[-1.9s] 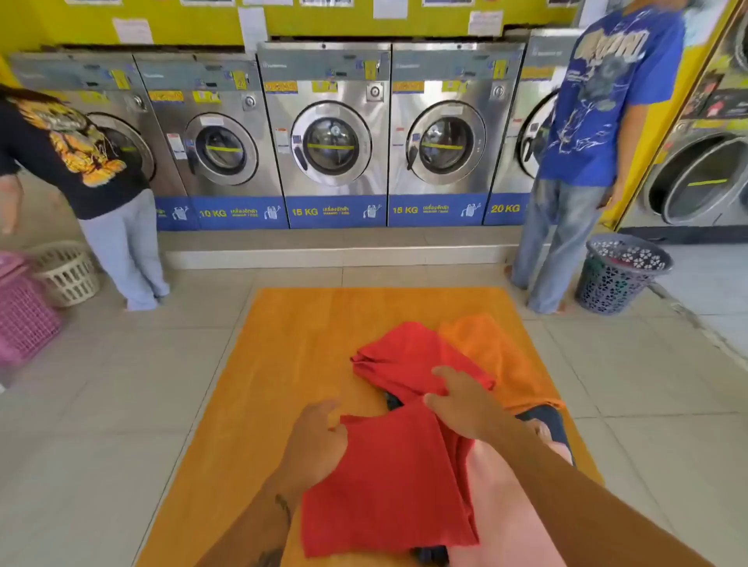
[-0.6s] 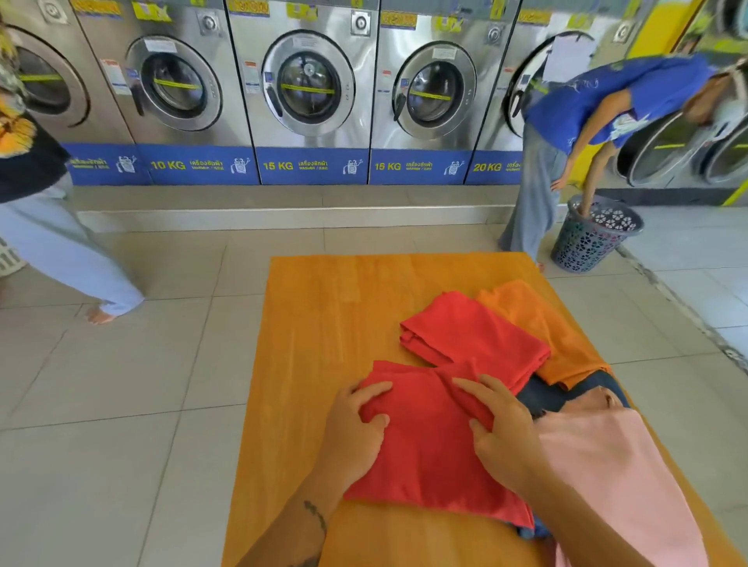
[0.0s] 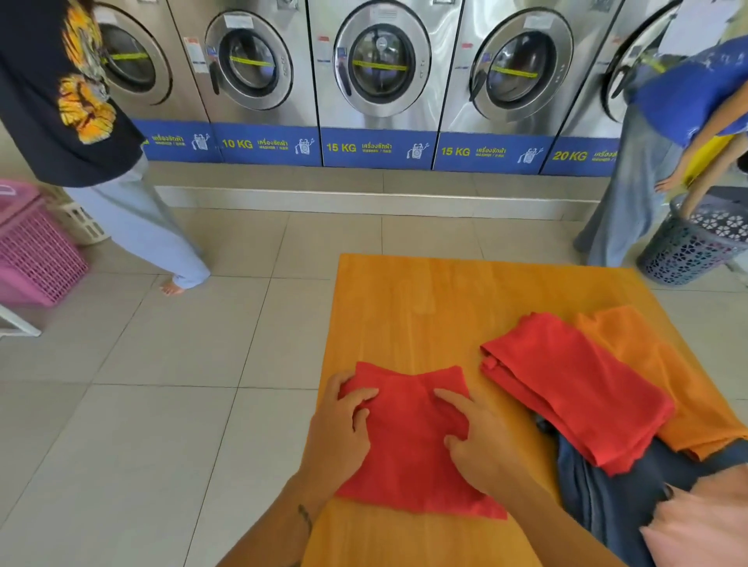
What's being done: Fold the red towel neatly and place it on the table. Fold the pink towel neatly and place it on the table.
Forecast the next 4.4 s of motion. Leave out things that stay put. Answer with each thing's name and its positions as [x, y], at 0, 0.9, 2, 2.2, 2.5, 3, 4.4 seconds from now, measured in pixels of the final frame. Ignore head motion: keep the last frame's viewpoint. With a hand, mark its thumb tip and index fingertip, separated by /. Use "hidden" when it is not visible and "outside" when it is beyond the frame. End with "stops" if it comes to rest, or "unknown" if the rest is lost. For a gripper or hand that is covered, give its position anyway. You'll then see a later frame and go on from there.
red towel: [409, 442] [397, 284] stops
red towel: [576, 388] [576, 388] [583, 392] [578, 394] [577, 382] [431, 380] [407, 385]
pink towel: [704, 524] [704, 524] [704, 524] [704, 524] [704, 524] hidden outside
left hand: [366, 405]/[379, 386] [381, 312]/[374, 275] [547, 358]/[522, 319] [532, 360]/[501, 321] [527, 356]/[519, 312] [375, 376]/[386, 341] outside/[711, 499]
right hand: [450, 442]/[434, 391] [414, 318]/[421, 283] [637, 384]/[626, 353] [632, 391]/[628, 356] [631, 372]/[613, 338] [480, 352]/[453, 326] outside

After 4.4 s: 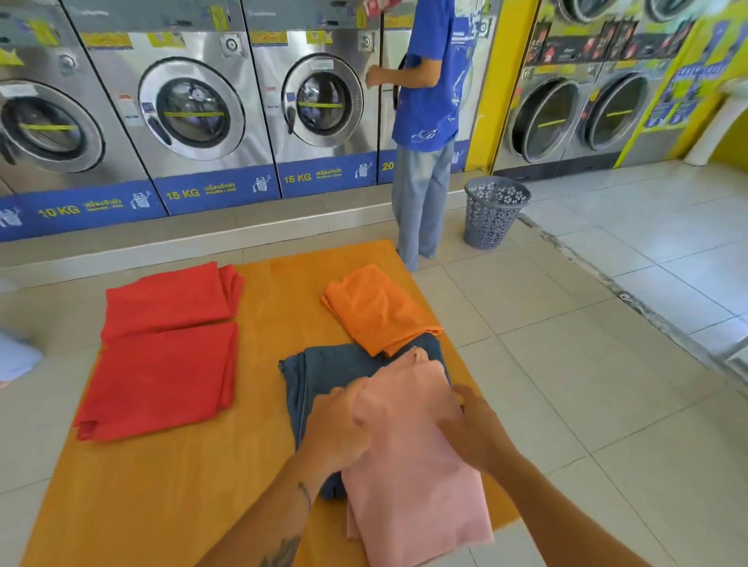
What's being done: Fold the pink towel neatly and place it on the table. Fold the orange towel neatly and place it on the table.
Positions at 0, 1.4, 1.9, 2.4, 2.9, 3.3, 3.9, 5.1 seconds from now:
pink towel: [411, 458] [381, 436] [363, 440] [259, 461] [136, 517] [142, 505] [109, 449] [109, 449]
left hand: [359, 423]/[368, 377] [352, 369]/[375, 333] [324, 388]/[337, 374] [188, 429]/[181, 388] [60, 489]/[51, 444] [80, 481]/[58, 439] [246, 373]/[240, 334] [348, 285]/[354, 269]
right hand: [441, 422]/[452, 395] [447, 424]/[433, 389] [424, 422]/[399, 395] [310, 411]/[288, 397] [188, 474]/[178, 452] [195, 468]/[190, 439] [371, 365]/[377, 341] [396, 306]/[410, 287]

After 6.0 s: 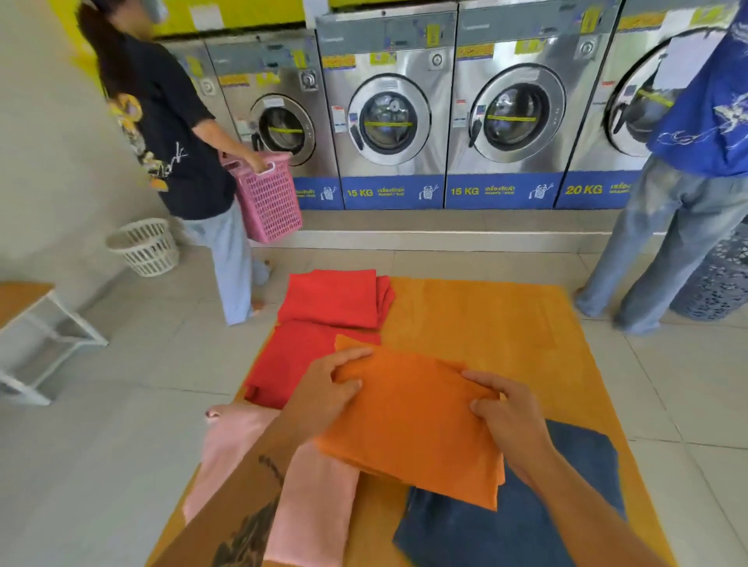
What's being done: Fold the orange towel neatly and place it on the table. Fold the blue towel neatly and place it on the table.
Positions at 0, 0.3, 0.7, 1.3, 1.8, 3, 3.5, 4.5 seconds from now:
orange towel: [411, 421] [305, 468] [266, 500] [258, 498] [258, 463] stops
folded blue denim cloth: [514, 503] [514, 503] [514, 503] [514, 503] [514, 503] [501, 345] [500, 336] [502, 330]
left hand: [360, 383]/[376, 350] [248, 428]/[261, 395] [200, 474]/[218, 445] [183, 439]/[196, 416] [387, 446]/[399, 413] [466, 323]/[460, 300] [462, 322]/[455, 301] [335, 379]/[346, 367]
right hand: [476, 405]/[462, 375] [365, 450]/[351, 420] [320, 485]/[317, 452] [335, 480]/[341, 442] [532, 508]/[545, 468] [543, 340]/[552, 308] [542, 332]/[544, 306] [432, 396]/[429, 360]

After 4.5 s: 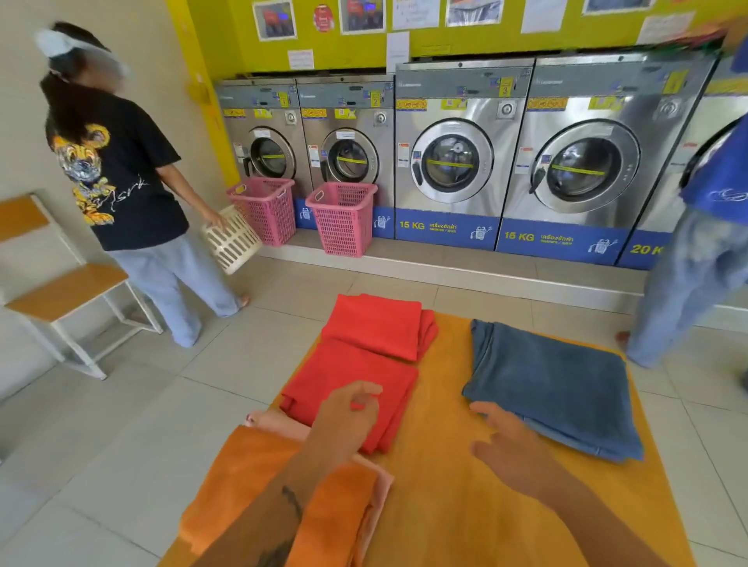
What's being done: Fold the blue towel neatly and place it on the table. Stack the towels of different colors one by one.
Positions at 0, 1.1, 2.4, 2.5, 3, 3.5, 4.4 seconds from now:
red towel: [345, 380] [351, 399] [341, 397] [341, 386] [371, 309] [382, 322] [372, 317]
left hand: [374, 405]/[385, 395] [312, 379]/[327, 358] [309, 372]/[326, 353] [307, 363]/[325, 344] [340, 294]/[352, 279] [356, 315]/[361, 296] [260, 440]/[277, 413]
right hand: [469, 443]/[469, 404] [374, 399]/[405, 381] [370, 400]/[384, 374] [372, 390]/[383, 362] [399, 306]/[409, 288] [406, 325]/[414, 312] [336, 480]/[350, 450]

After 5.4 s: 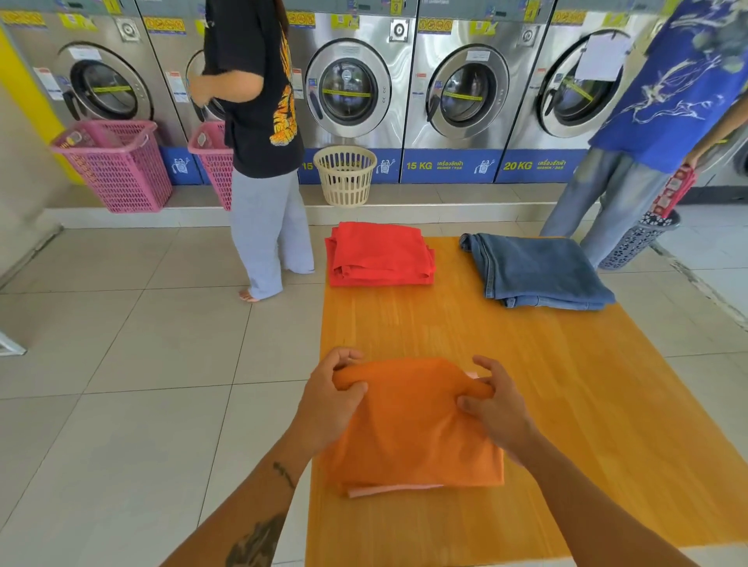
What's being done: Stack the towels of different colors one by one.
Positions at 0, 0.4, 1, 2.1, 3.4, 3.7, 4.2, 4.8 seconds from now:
pink towel: [392, 490] [392, 490] [392, 490] [392, 490] [392, 490] [392, 490] [408, 419] [427, 393]
orange towel: [411, 423] [409, 433] [412, 435] [395, 305] [379, 249] stops
left hand: [364, 382]/[365, 357] [366, 411]/[352, 364] [370, 416]/[347, 370] [346, 293]/[356, 265] [344, 246]/[338, 230] [325, 266]/[327, 243] [364, 382]/[361, 363] [377, 389]/[372, 354]
right hand: [460, 401]/[471, 358] [456, 428]/[457, 377] [456, 431]/[457, 385] [437, 300]/[434, 268] [413, 244]/[413, 225] [434, 268]/[435, 244] [449, 396]/[454, 364] [476, 385]/[502, 360]

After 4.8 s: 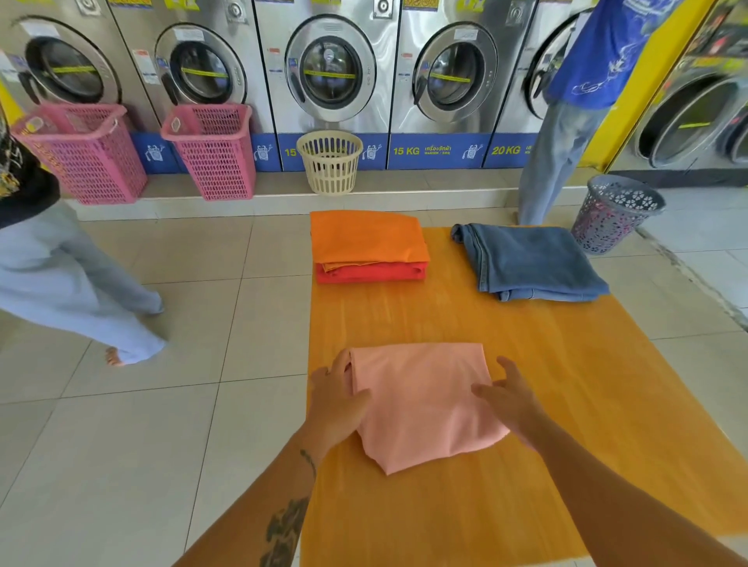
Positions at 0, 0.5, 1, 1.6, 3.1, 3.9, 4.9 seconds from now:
pink towel: [423, 401] [402, 402] [396, 361] [376, 199] [376, 219] [373, 216] [374, 228]
left hand: [369, 396]/[364, 357] [368, 383]/[346, 339] [354, 353]/[334, 306] [329, 200]/[318, 167] [349, 214]/[346, 211] [347, 258]/[356, 224] [354, 225]/[340, 214]
right hand: [473, 386]/[498, 358] [437, 390]/[445, 353] [427, 364]/[430, 325] [403, 209]/[405, 179] [385, 262]/[383, 217] [403, 251]/[386, 218] [389, 228]/[391, 216]

